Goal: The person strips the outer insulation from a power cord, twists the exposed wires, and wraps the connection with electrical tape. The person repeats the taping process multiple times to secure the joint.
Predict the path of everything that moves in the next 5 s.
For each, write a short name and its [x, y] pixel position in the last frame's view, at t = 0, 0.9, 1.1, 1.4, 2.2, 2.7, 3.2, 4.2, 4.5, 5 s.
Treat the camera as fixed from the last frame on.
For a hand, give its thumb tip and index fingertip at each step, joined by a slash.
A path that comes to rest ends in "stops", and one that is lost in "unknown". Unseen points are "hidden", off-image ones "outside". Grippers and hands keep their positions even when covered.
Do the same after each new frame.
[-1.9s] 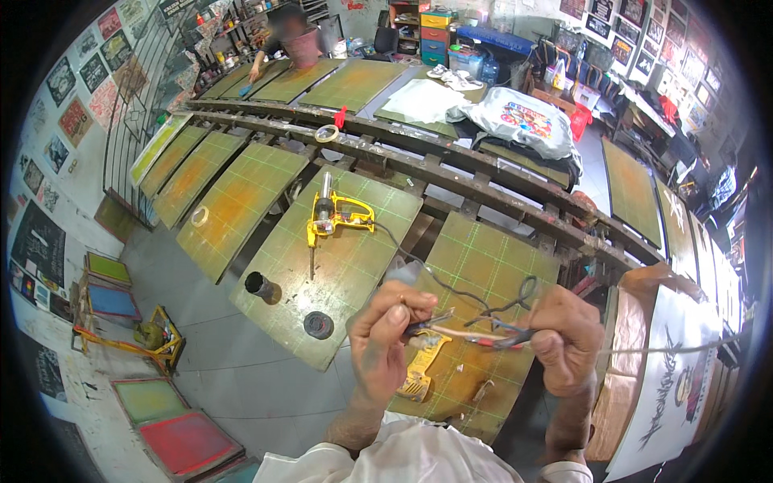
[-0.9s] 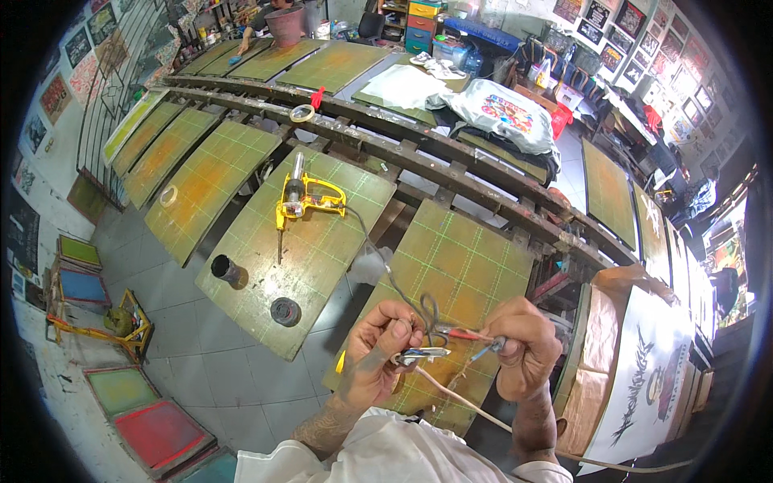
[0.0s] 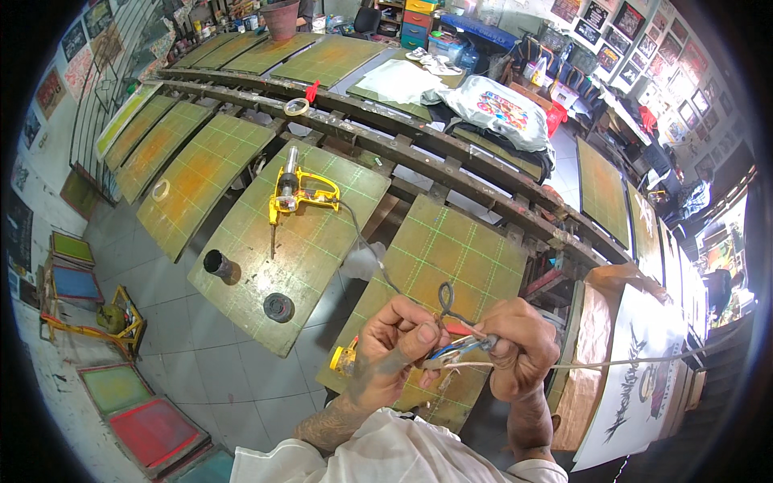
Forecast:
beige power cable: [473, 365] [483, 396] [482, 388] [480, 381] [488, 376] [493, 399] [572, 381] [589, 429] [592, 431] [570, 381]
black heat gun cord: [444, 304] [446, 308] [447, 308] [447, 308] [470, 306] [454, 305] [460, 319] [393, 315] [401, 317] [431, 314]
left hand: [422, 331]/[425, 323] [427, 326]/[429, 317] [429, 326]/[427, 317] [431, 326]/[428, 319] [449, 334]/[440, 324] [445, 348]/[449, 327] [448, 377]/[418, 322] [435, 374]/[417, 331] [434, 376]/[420, 331] [421, 371]/[413, 331]
right hand: [487, 344]/[481, 327] [484, 339]/[477, 328] [488, 339]/[483, 326] [486, 342]/[484, 328] [484, 348]/[488, 333] [481, 349]/[483, 328] [443, 364]/[447, 341] [436, 357]/[434, 303] [436, 355]/[433, 308] [428, 368]/[434, 343]

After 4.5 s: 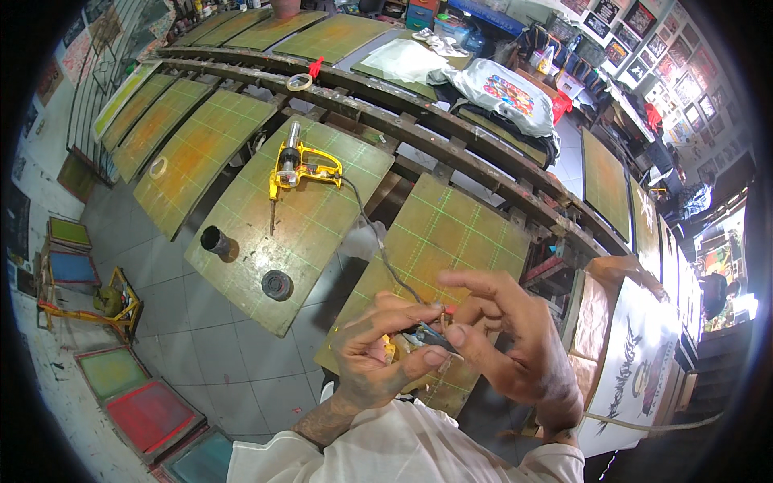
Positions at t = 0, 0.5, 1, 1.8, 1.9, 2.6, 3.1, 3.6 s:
beige power cable: [604, 419] [584, 367] [579, 379] [567, 387] [568, 387] [494, 382] [578, 412] [579, 406]
black heat gun cord: [413, 295] [444, 293] [437, 297] [435, 306] [430, 299] [450, 291] [443, 289] [444, 325]
left hand: [445, 358]/[431, 311] [432, 353]/[425, 311] [429, 362]/[420, 325] [432, 345]/[422, 325] [430, 339]/[423, 321] [433, 333]/[426, 321] [430, 336]/[418, 319] [424, 329]/[410, 317]
right hand: [449, 336]/[447, 287] [440, 350]/[448, 324] [448, 346]/[440, 328] [441, 342]/[444, 319] [447, 338]/[448, 316] [451, 327]/[451, 291] [446, 341]/[448, 324] [432, 342]/[434, 312]

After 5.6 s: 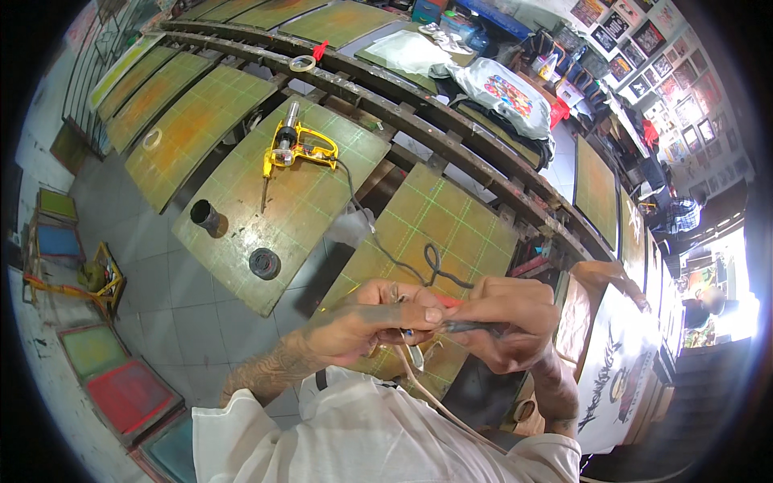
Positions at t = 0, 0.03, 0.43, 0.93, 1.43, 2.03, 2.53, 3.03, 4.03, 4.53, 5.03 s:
beige power cable: [444, 411] [445, 410] [451, 412] [476, 388] [495, 353] [497, 378] [492, 409] [494, 368] [509, 351] [512, 363] [510, 332]
black heat gun cord: [434, 268] [436, 270] [409, 274] [440, 264] [441, 278] [458, 273] [451, 279] [400, 239] [493, 258] [496, 265] [510, 271]
left hand: [432, 312]/[434, 322] [435, 314]/[436, 323] [442, 311]/[444, 325] [449, 312]/[442, 310] [457, 321]/[457, 317] [464, 323]/[471, 304] [466, 312]/[458, 266] [467, 299]/[463, 254] [487, 284]/[478, 239] [500, 285]/[495, 242] [497, 284]/[499, 256]
right hand: [450, 327]/[454, 312] [451, 325]/[456, 312] [460, 331]/[460, 312] [464, 314]/[469, 291] [484, 319]/[488, 286] [486, 319]/[494, 304] [483, 318]/[488, 293] [508, 296]/[506, 286] [501, 299]/[514, 281] [514, 304]/[511, 286] [508, 284]/[516, 265]

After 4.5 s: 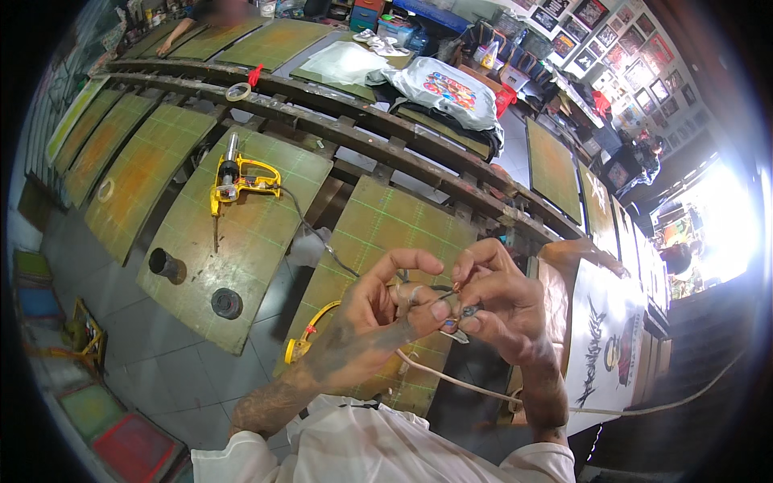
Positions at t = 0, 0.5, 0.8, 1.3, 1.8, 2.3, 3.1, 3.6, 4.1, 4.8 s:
beige power cable: [471, 386] [463, 356] [462, 342] [493, 342] [423, 333] [454, 357] [453, 348] [440, 347] [480, 403] [489, 410]
black heat gun cord: [437, 287] [454, 291] [377, 272] [381, 271] [431, 295] [425, 300] [377, 280] [394, 274] [352, 292] [390, 289]
left hand: [443, 309]/[435, 262] [439, 310]/[439, 277] [443, 317]/[443, 284] [442, 336]/[433, 289] [446, 338]/[433, 276] [435, 343]/[427, 282] [437, 322]/[410, 263] [437, 319]/[408, 256] [462, 351]/[459, 312] [489, 367]/[478, 326]
right hand: [464, 325]/[458, 306] [457, 302]/[462, 282] [452, 335]/[466, 297] [448, 352]/[464, 318] [468, 339]/[466, 320] [469, 340]/[464, 328] [453, 326]/[456, 308] [462, 331]/[463, 312] [486, 356]/[482, 344] [503, 365]/[506, 358]

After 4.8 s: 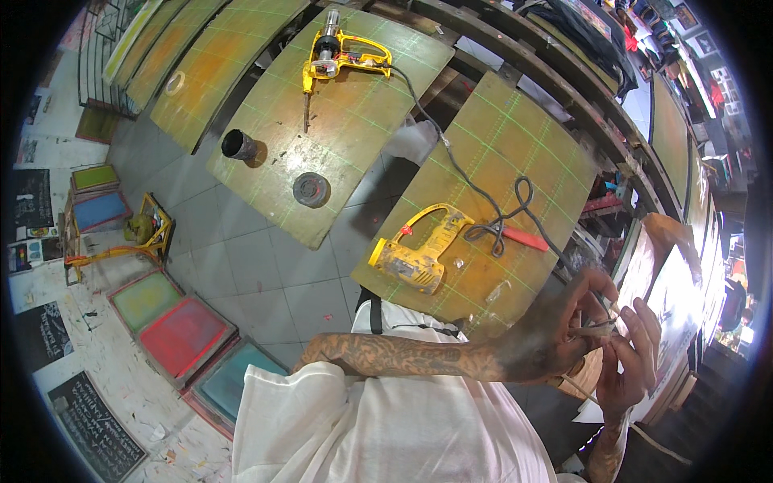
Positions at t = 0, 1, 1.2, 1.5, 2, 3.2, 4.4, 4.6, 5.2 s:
beige power cable: [582, 390] [558, 374] [551, 382] [559, 372] [556, 329] [567, 343] [546, 347] stops
black heat gun cord: [522, 208] [533, 205] [536, 199] [532, 199] [532, 198] [531, 192] [523, 189] [513, 190] [509, 197]
left hand: [599, 340]/[608, 288] [549, 309]/[553, 274] [553, 309]/[555, 271] [564, 297]/[559, 256] [569, 313]/[567, 256] [557, 295]/[555, 241] [527, 302]/[536, 228] [520, 266]/[521, 220] [521, 253]/[517, 247]
right hand: [606, 340]/[614, 335] [570, 327]/[577, 303] [571, 316]/[580, 293] [571, 312]/[582, 293] [577, 315]/[589, 285] [574, 300]/[580, 282] [555, 284]/[561, 269] [544, 296]/[551, 286] [558, 276]/[562, 269]

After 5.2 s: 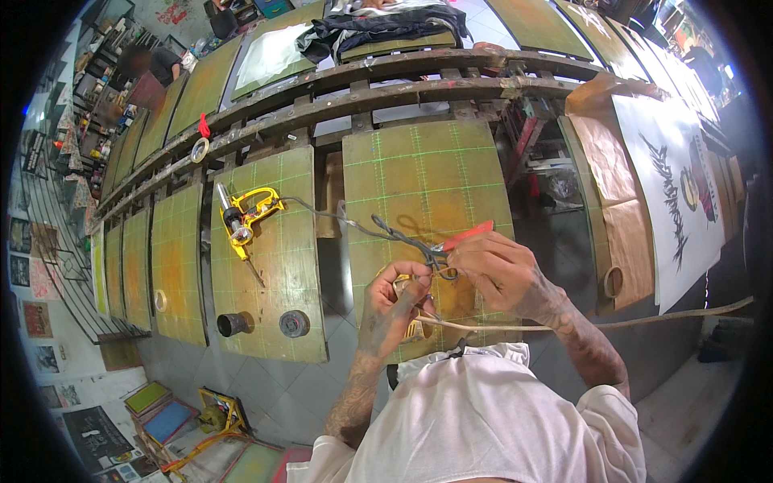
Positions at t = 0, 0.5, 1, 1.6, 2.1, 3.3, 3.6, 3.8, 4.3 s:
beige power cable: [507, 327] [464, 329] [474, 343] [536, 275] [532, 239] [491, 260] stops
black heat gun cord: [401, 237] [430, 233] [441, 247] [439, 255] [441, 245] [432, 239] stops
roll of tan tape: [612, 281] [612, 281] [612, 281] [612, 281] [612, 281] [504, 303] [468, 326] [468, 326] [472, 340]
left hand: [425, 279]/[426, 272] [433, 298]/[432, 305] [435, 317]/[433, 322] [457, 352]/[446, 347] [458, 328]/[453, 318] [419, 335]/[421, 311] [449, 349]/[454, 320] [447, 348]/[448, 316] [442, 341]/[447, 317]
right hand: [474, 266]/[466, 263] [461, 308]/[455, 290] [472, 333]/[464, 312] [474, 349]/[471, 335] [483, 332]/[481, 315] [510, 329]/[511, 329] [485, 344]/[482, 347] [487, 345]/[484, 347] [486, 362]/[489, 362]

